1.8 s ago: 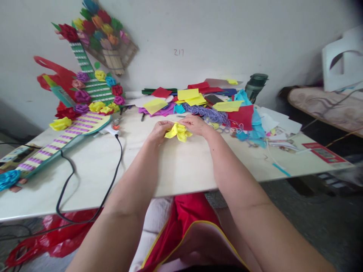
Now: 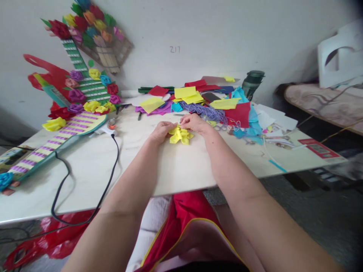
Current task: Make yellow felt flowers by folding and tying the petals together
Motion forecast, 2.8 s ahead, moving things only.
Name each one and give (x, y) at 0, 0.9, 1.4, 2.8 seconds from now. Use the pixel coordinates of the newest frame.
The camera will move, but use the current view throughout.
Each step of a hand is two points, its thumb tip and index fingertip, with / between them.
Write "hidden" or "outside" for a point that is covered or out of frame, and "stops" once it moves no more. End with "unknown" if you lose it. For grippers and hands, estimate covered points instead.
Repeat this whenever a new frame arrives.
left hand: (179, 125)/(174, 131) (179, 128)/(175, 130) (179, 124)/(175, 129) (177, 122)/(170, 123)

